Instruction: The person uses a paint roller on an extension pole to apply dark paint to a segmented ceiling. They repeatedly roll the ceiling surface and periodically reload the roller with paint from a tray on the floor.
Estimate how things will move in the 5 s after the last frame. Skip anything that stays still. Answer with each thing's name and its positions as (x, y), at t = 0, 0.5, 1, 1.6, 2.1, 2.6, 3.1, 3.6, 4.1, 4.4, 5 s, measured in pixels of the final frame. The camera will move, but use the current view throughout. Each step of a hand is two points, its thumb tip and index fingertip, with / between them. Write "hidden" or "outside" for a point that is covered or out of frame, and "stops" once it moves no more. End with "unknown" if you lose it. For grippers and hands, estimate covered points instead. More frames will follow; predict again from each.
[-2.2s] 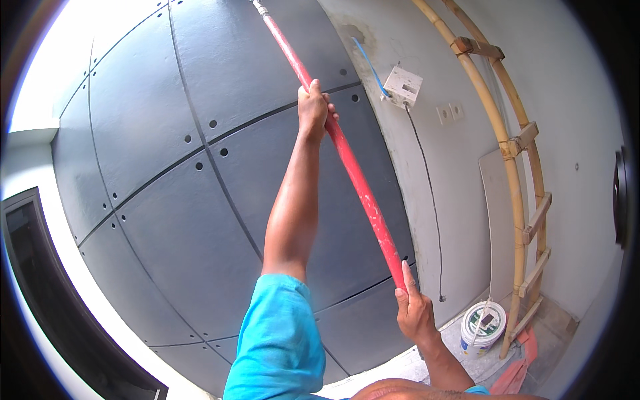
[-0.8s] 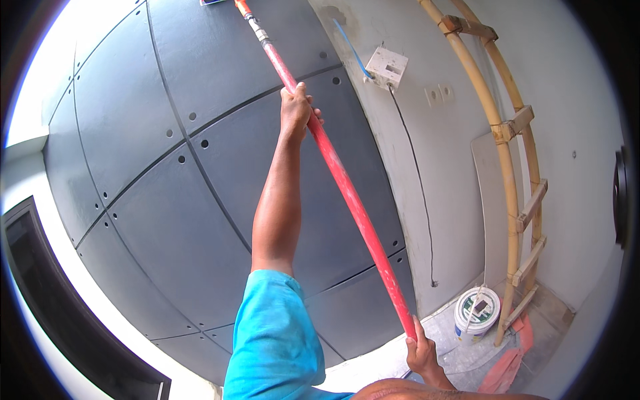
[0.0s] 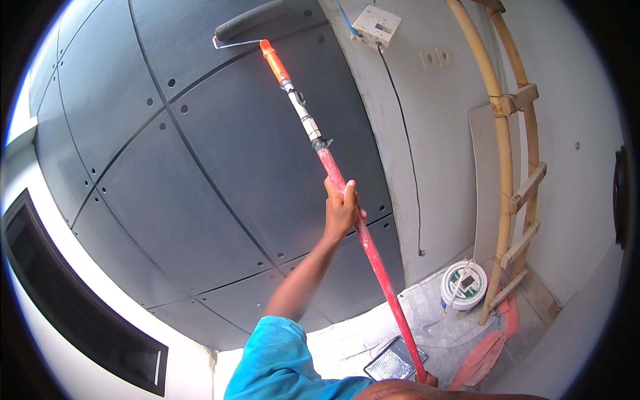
paint roller on red extension pole: (358, 222) (365, 247) (318, 141) (284, 15) (293, 12) (287, 9) (316, 51) outside (302, 8) (302, 1) (335, 87)
left hand: (352, 182)/(341, 180) (358, 206)/(345, 200) (309, 96)/(291, 92) (308, 20)/(275, 19) (313, 21)/(278, 18) (303, 16)/(270, 11) (335, 70)/(300, 57) outside (316, 18)/(282, 13) (318, 11)/(283, 7) (324, 52)/(292, 44)
right hand: (414, 375)/(421, 380) (412, 381)/(419, 383) (393, 354)/(403, 349) (397, 253)/(407, 247) (409, 237)/(415, 235) (399, 236)/(406, 236) (403, 279)/(409, 277) (403, 221)/(409, 225) (401, 241)/(406, 243) (404, 231)/(408, 234) (420, 321)/(423, 319)

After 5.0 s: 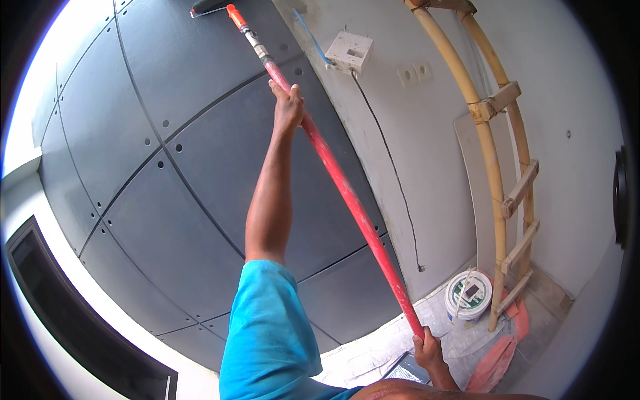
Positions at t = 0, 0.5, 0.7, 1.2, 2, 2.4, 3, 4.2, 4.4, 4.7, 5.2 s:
paint roller on red extension pole: (307, 122) (365, 219) (375, 251) (376, 252) (372, 237) (372, 273) (355, 265) (316, 268) (318, 276) (308, 273) (257, 214)
left hand: (297, 87)/(268, 82) (356, 185)/(325, 172) (368, 217)/(338, 202) (367, 217)/(335, 203) (361, 203)/(338, 191) (361, 242)/(344, 229) (339, 232)/(323, 219) (256, 225)/(274, 223) (261, 235)/(281, 240) (258, 236)/(276, 241) (228, 183)/(234, 181)
right hand: (415, 336)/(419, 335) (432, 377)/(438, 380) (436, 387)/(441, 392) (438, 387)/(442, 393) (436, 378)/(439, 383) (433, 392)/(437, 396) (421, 385)/(426, 390) (384, 371)/(392, 370) (377, 375)/(384, 371) (370, 373)/(374, 370) (331, 341)/(340, 342)

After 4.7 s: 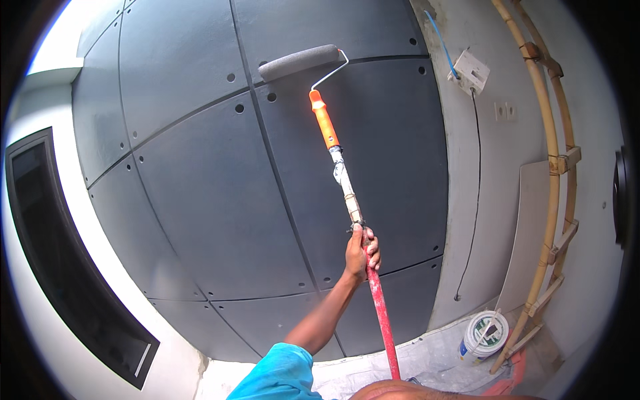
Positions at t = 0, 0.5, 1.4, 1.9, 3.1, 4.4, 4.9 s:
paint roller on red extension pole: (373, 277) (358, 199) (296, 73) (287, 245) (174, 325) (160, 359) (142, 355)
left hand: (352, 224)/(371, 235) (348, 151)/(349, 152) (322, 112)/(327, 121) (252, 167)/(266, 183) (191, 324)/(194, 319) (158, 320)/(152, 311) (173, 356)/(157, 348)
right hand: (390, 393)/(392, 390) (382, 354)/(389, 357) (337, 246)/(348, 256) (305, 355)/(311, 350) (164, 258)/(166, 265) (134, 296)/(142, 303) (107, 285)/(114, 289)

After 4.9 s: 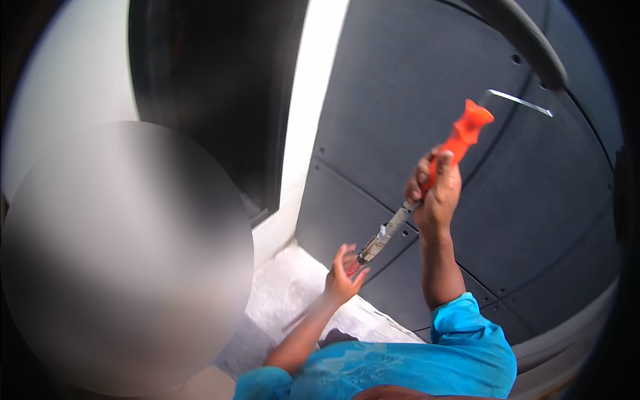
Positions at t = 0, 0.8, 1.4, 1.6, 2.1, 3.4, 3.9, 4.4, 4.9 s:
paint roller on red extension pole: (352, 268) (331, 117) (341, 43) (343, 32) outside outside (353, 62) (352, 71) (341, 86)
left hand: (365, 270)/(347, 246) (294, 208)/(286, 214) (268, 230)/(268, 231) (270, 226)/(271, 227) (282, 196)/(282, 198) (275, 208)/(277, 219) (265, 247)/(265, 259) (267, 256)/(262, 263) (253, 261)/(249, 269)
right hand: (449, 147)/(432, 153) (340, 64)/(356, 56) outside outside outside (332, 18)/(357, 1) (313, 84)/(338, 68) (309, 98)/(331, 80) (294, 115)/(318, 99)

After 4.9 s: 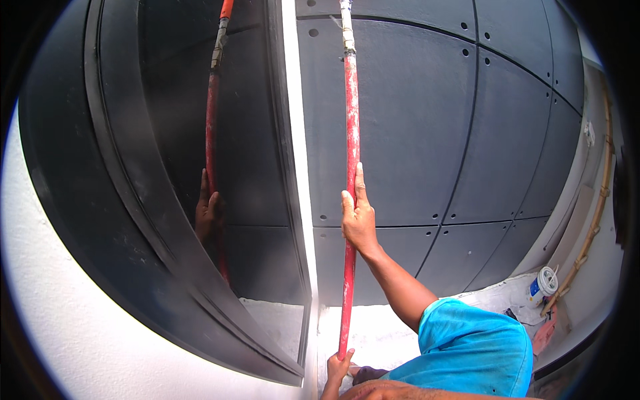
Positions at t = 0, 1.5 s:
paint roller on red extension pole: (353, 140) (349, 227)
left hand: (353, 351)/(350, 360) (342, 390)/(338, 396)
right hand: (345, 196)/(362, 166) (344, 173)/(360, 147)

